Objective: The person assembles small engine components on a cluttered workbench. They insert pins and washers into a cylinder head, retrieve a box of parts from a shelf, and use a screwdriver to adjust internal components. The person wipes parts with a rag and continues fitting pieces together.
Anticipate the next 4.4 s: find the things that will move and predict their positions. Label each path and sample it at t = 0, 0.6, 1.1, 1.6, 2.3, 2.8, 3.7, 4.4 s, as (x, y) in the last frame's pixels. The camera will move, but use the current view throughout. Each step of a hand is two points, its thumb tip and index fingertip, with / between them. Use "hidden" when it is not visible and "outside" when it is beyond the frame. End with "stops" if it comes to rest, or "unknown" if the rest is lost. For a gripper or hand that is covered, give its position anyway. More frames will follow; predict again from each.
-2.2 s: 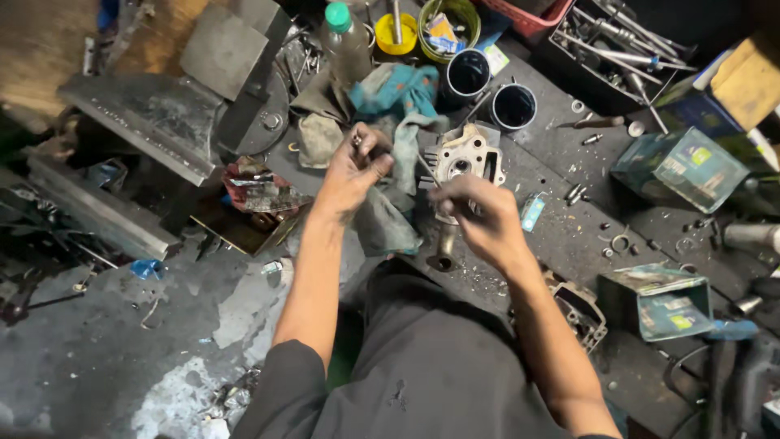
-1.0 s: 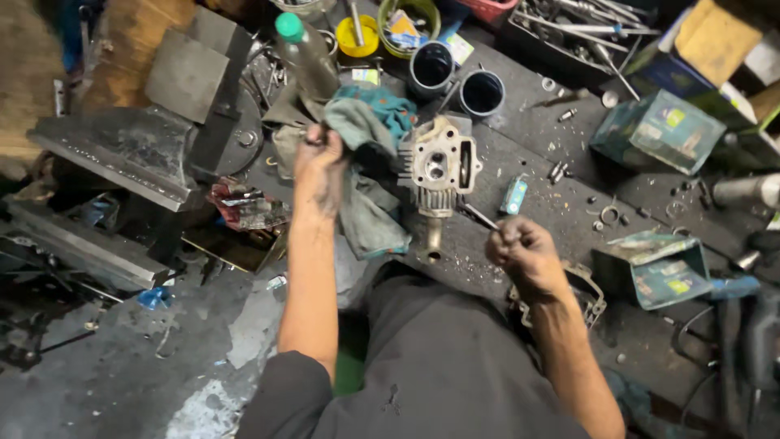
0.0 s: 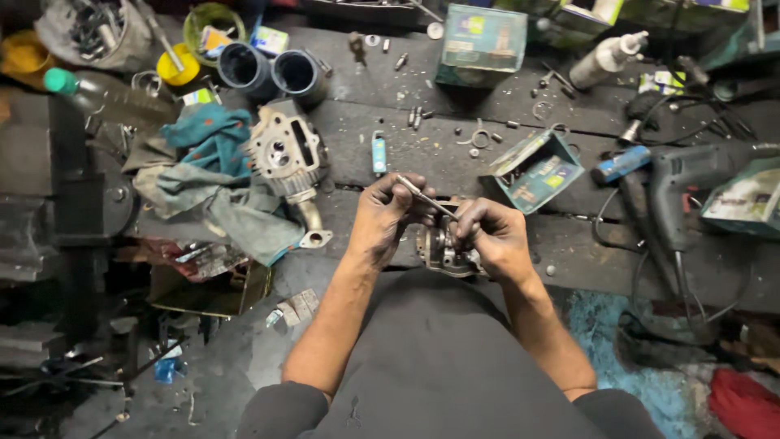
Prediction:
thin steel rod tool: (427, 199) (449, 200) (453, 204) (470, 215) (479, 202) (486, 193) (479, 205) hidden
small metal valve guide: hidden hidden hidden hidden hidden (461, 179) hidden (501, 246)
left hand: (399, 189)/(418, 184) (438, 194)/(450, 193) (459, 208)/(463, 208) (467, 201)/(478, 212) (497, 319)/(485, 289) (462, 184)/(471, 172) (470, 210)/(476, 187) (506, 256)/(544, 209)
right hand: (461, 221)/(461, 233) (496, 245)/(478, 237) (492, 252)/(475, 239) (489, 252)/(480, 238) (486, 164)/(484, 146) (535, 209)/(511, 221) (502, 212)/(487, 222) (491, 228)/(530, 197)

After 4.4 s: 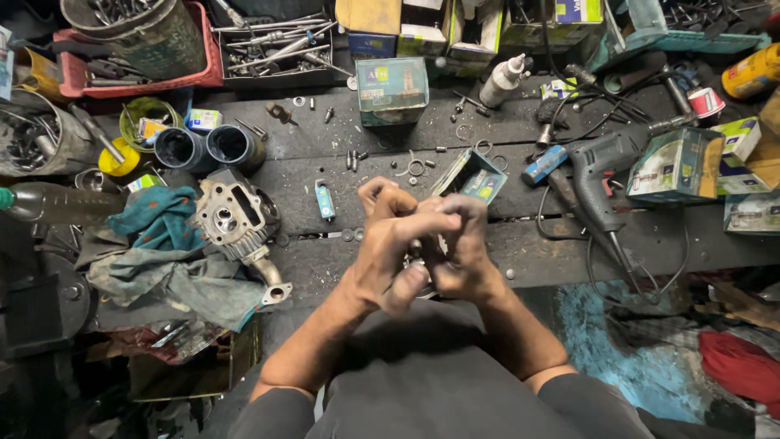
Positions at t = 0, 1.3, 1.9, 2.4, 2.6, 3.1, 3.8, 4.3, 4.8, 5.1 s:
thin steel rod tool: hidden (393, 219) (396, 212) (438, 234) hidden hidden hidden (541, 185) (404, 219) (408, 220)
open teal parts box: (470, 179) (470, 179) (470, 179) (470, 179) (470, 179) (470, 179) (533, 139) (532, 129) stops
small metal valve guide: (414, 261) hidden hidden (429, 281) hidden hidden hidden hidden hidden hidden
left hand: (422, 268)/(441, 220) (376, 215)/(385, 209) (394, 215)/(415, 212) (444, 291)/(443, 258) (424, 329)/(414, 292) (440, 227)/(415, 213) (525, 169)/(501, 149) (460, 182)/(463, 190) (381, 212)/(392, 208) (390, 213)/(400, 211)
right hand: (423, 244)/(442, 210) (448, 247)/(428, 246) (423, 237)/(422, 230) (427, 242)/(449, 232) (432, 176)/(443, 152) (506, 180)/(521, 168) (560, 119)/(566, 123) (552, 173)/(554, 166) (445, 242)/(432, 245) (450, 242)/(438, 245)

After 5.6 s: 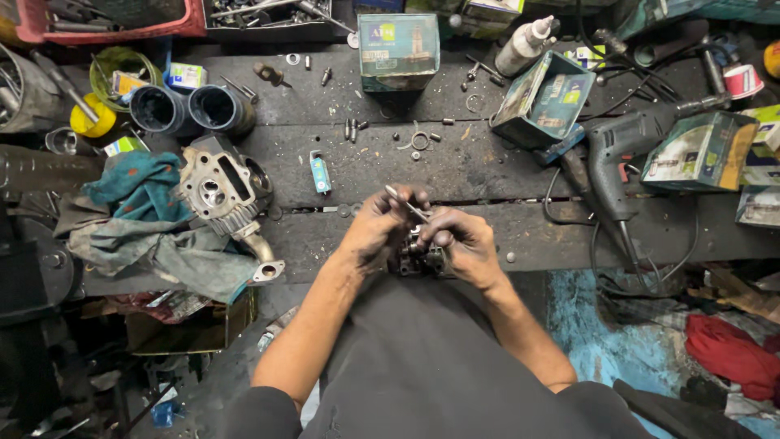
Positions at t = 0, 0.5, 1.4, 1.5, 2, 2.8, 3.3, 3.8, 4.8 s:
thin steel rod tool: (411, 207) (408, 201) (439, 209) (441, 211) (461, 94) hidden hidden hidden hidden
cylinder head with camshaft: (420, 254) (420, 254) (420, 254) (420, 254) (420, 254) (417, 238) stops
left hand: (400, 200)/(410, 199) (400, 201)/(409, 198) (434, 212)/(442, 210) (452, 221)/(441, 211) (391, 310)/(390, 290) (397, 221)/(414, 205) (405, 224)/(423, 211) (390, 231)/(410, 212) (393, 227)/(418, 209)
right hand: (437, 239)/(430, 237) (432, 235)/(427, 236) (434, 210)/(466, 194) (437, 211)/(474, 197) (458, 103)/(456, 92) (490, 152)/(488, 138) (490, 171)/(487, 158) (465, 177)/(460, 166) (448, 185)/(440, 175)

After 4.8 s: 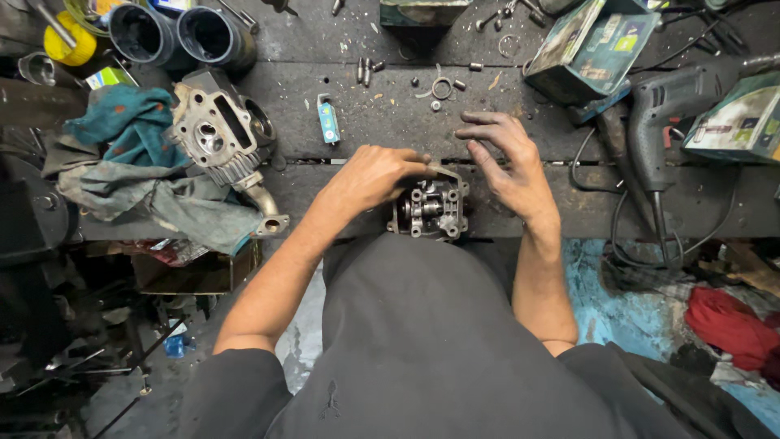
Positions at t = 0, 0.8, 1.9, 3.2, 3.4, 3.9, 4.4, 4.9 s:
left hand: (401, 187)/(431, 170) (406, 181)/(430, 176) (423, 205)/(424, 176) (425, 203)/(425, 174) (425, 200)/(426, 170) (426, 203)/(425, 171) (425, 200)/(431, 174) (420, 208)/(420, 173)
right hand: (470, 147)/(463, 134) (465, 149)/(457, 133) (434, 198)/(430, 175) (436, 197)/(432, 175) (436, 200)/(435, 176) (439, 194)/(447, 165) (437, 190)/(450, 158) (440, 187)/(446, 158)

